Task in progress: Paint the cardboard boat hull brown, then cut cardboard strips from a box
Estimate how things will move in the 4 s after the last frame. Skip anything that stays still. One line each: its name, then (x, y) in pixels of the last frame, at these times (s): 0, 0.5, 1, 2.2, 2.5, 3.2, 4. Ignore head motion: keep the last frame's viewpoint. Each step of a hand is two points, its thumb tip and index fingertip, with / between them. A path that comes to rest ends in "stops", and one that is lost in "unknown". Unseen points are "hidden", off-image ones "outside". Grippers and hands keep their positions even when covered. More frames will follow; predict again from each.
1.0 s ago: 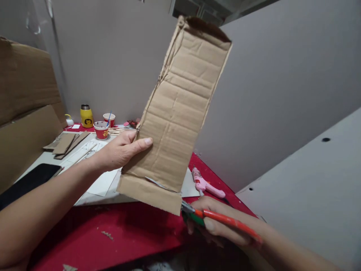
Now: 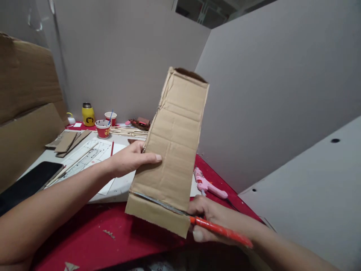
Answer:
long brown cardboard panel: (173, 147) (173, 151) (143, 93) (139, 96) (151, 104) (198, 108) (189, 124)
scissors with red and green handles: (193, 220) (188, 217) (165, 198) (145, 187) (149, 186) stops
short cardboard strip: (157, 215) (157, 214) (164, 226) stops
left hand: (168, 160)/(169, 158) (167, 161)/(170, 159) (141, 127)/(144, 124) (135, 119)/(137, 118) (143, 127)/(146, 125) (148, 134)/(148, 136) (154, 144)/(152, 148)
right hand: (195, 241)/(197, 236) (188, 231)/(192, 233) (158, 210)/(174, 208) (154, 187)/(151, 181) (172, 144)/(162, 141) (184, 131)/(177, 131) (185, 135)/(182, 137)

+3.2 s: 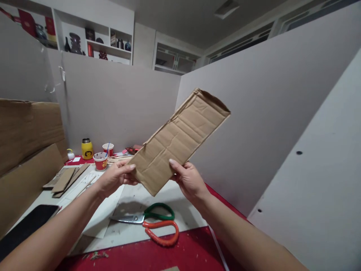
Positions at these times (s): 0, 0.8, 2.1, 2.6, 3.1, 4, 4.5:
long brown cardboard panel: (178, 141) (176, 153) (161, 164) (119, 143) (117, 144) (122, 143) (147, 165)
left hand: (139, 167)/(141, 168) (147, 175)/(146, 178) (150, 181)/(150, 181) (129, 164)/(123, 161) (128, 164)/(123, 162) (131, 168)/(125, 165) (149, 176)/(143, 173)
right hand: (169, 161)/(166, 160) (174, 163)/(173, 164) (168, 182)/(162, 182) (167, 180)/(163, 182) (167, 183)/(163, 183) (168, 187)/(162, 177) (168, 196)/(164, 175)

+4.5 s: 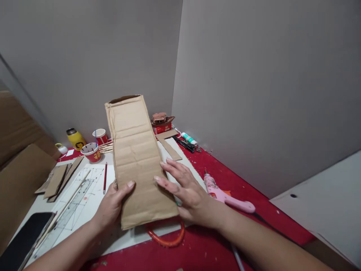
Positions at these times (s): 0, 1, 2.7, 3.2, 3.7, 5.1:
long brown cardboard panel: (137, 160) (113, 137) (35, 122) (56, 66) (181, 204) (144, 188)
scissors with red and green handles: (158, 237) (158, 237) (142, 223) (134, 232) stops
left hand: (137, 180)/(135, 168) (122, 174)/(124, 161) (82, 153)/(80, 151) (107, 171)/(106, 184) (118, 180)/(129, 169) (131, 185)/(141, 179)
right hand: (165, 201)/(156, 180) (175, 185)/(169, 172) (175, 222)/(160, 221) (159, 205)/(161, 211) unknown

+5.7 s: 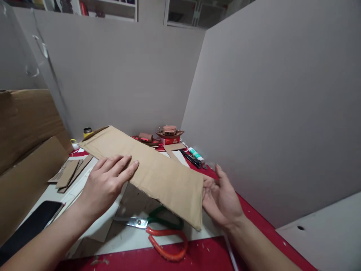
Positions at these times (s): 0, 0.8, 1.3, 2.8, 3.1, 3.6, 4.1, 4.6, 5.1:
long brown cardboard panel: (149, 172) (153, 153) (138, 170) (155, 197) (158, 195) (159, 192) (157, 194) (157, 197) (155, 199)
left hand: (122, 173)/(137, 163) (120, 161)/(107, 136) (134, 168)/(136, 167) (144, 179)/(149, 179) (141, 176)/(150, 175) (144, 204)/(160, 204) (156, 240)/(175, 226) (164, 252)/(180, 237) (158, 254)/(175, 237)
right hand: (209, 166)/(191, 177) (188, 187)/(179, 169) (178, 203)/(166, 183) (177, 250)/(163, 243) (186, 241)/(173, 235) (187, 228)/(169, 217) (193, 252)/(175, 243) (198, 264)/(175, 244) (195, 265)/(180, 267)

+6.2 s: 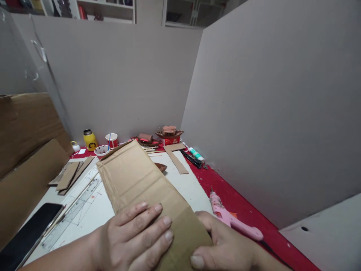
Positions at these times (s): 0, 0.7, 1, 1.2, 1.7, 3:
long brown cardboard panel: (151, 199) (153, 203) (152, 203) (153, 200) (151, 207) (153, 207)
left hand: (153, 260)/(172, 237) (154, 261)/(171, 237) (156, 261)/(172, 239) (159, 257)/(172, 237) (158, 260)/(170, 239) (150, 253)/(166, 227)
right hand: (198, 263)/(169, 252) (198, 270)/(174, 262) outside outside/(173, 254) outside/(170, 263) outside/(166, 248)

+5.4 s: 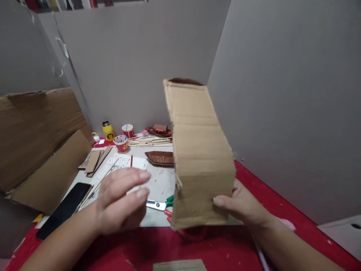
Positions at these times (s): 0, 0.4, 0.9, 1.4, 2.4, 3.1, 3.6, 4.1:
long brown cardboard panel: (200, 151) (176, 178) (235, 135) (172, 179) (172, 177) (175, 175) (176, 181) (170, 175)
right hand: (213, 201)/(198, 182) (210, 230)/(185, 212) (225, 175)/(213, 166) (195, 219)/(177, 210) (200, 227)/(179, 214) (197, 233)/(184, 226) (201, 217)/(182, 207) (195, 210)/(181, 207)

